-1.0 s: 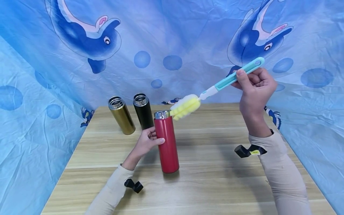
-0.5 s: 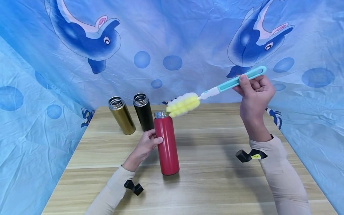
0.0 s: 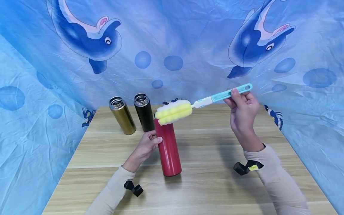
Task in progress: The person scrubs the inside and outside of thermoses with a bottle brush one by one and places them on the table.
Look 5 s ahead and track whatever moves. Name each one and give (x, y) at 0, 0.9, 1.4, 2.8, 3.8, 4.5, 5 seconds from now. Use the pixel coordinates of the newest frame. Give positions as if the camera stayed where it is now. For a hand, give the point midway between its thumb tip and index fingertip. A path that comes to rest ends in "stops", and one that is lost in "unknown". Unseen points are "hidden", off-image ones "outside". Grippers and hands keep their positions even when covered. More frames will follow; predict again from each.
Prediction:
red thermos: (168, 146) (168, 147) (168, 145) (167, 135) (169, 139) stops
sponge bottle brush with teal handle: (204, 102) (199, 108) (200, 114) (204, 139) (205, 136) (203, 129) (204, 127)
left hand: (161, 136) (159, 136) (160, 135) (159, 127) (161, 130) stops
right hand: (233, 88) (225, 98) (225, 106) (228, 125) (228, 124) (227, 119) (227, 116)

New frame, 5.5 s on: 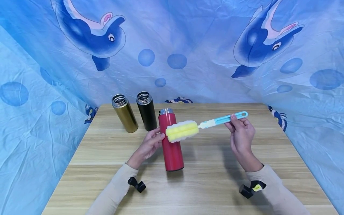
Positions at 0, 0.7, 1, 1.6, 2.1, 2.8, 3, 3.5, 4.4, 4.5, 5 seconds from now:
sponge bottle brush with teal handle: (207, 124) (204, 115) (203, 112) (204, 111) (204, 114) (205, 117) (205, 118) (206, 125) (210, 141) (211, 142) (212, 146)
right hand: (232, 115) (229, 108) (228, 106) (229, 105) (229, 109) (229, 111) (230, 113) (231, 119) (234, 130) (235, 130) (235, 133)

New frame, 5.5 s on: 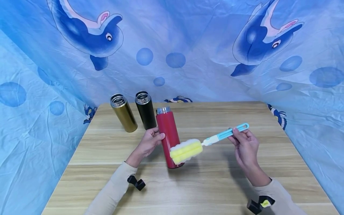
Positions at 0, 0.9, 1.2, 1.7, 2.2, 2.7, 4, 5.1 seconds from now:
sponge bottle brush with teal handle: (210, 140) (208, 132) (207, 128) (206, 123) (205, 118) (207, 111) (205, 122) (208, 138)
right hand: (234, 129) (231, 122) (231, 119) (230, 114) (230, 109) (233, 107) (230, 116) (232, 129)

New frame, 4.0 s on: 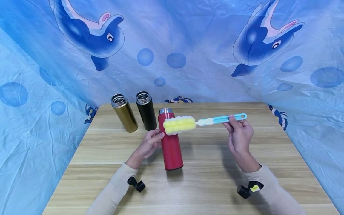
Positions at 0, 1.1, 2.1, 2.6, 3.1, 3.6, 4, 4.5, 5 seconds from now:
red thermos: (170, 140) (170, 136) (169, 130) stops
sponge bottle brush with teal handle: (205, 122) (208, 138) (213, 152) (210, 152) (208, 152) (212, 151) (209, 153) (210, 154) (213, 153)
left hand: (163, 134) (163, 129) (161, 125) (163, 124) stops
right hand: (230, 116) (232, 129) (236, 137) (233, 141) (231, 144) (237, 145) (233, 145) (234, 146) (238, 146)

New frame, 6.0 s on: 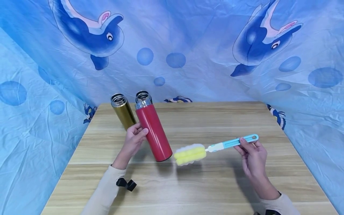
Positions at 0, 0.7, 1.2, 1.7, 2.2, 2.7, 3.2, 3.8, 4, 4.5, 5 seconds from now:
red thermos: (154, 131) (130, 130) (109, 130) (100, 123) (98, 116) stops
sponge bottle brush with teal handle: (216, 148) (224, 134) (225, 130) (226, 130) (229, 131) (229, 131) (230, 134) (230, 134) (230, 134) (229, 137) (228, 139)
left hand: (145, 126) (122, 126) (100, 128) (92, 123) (90, 116) (90, 113) (91, 114) (83, 115) (96, 120) (116, 117) (120, 114)
right hand: (242, 139) (250, 124) (248, 119) (249, 119) (253, 119) (253, 121) (255, 123) (255, 123) (254, 123) (252, 125) (251, 126)

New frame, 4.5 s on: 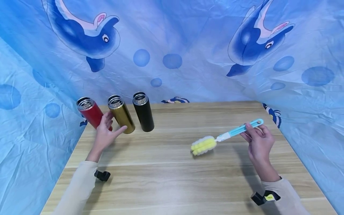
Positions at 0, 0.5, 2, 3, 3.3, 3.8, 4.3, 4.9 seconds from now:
gold thermos: (121, 115) (121, 115) (120, 118) (136, 127) (143, 128) (156, 134) (164, 137) (168, 140)
sponge bottle brush with teal handle: (226, 136) (225, 138) (225, 129) (227, 110) (226, 103) (221, 91) (208, 80) (197, 79)
left hand: (113, 118) (117, 115) (115, 119) (133, 129) (141, 130) (153, 135) (161, 138) (165, 139)
right hand: (249, 123) (247, 125) (246, 117) (253, 90) (253, 80) (247, 61) (231, 46) (214, 46)

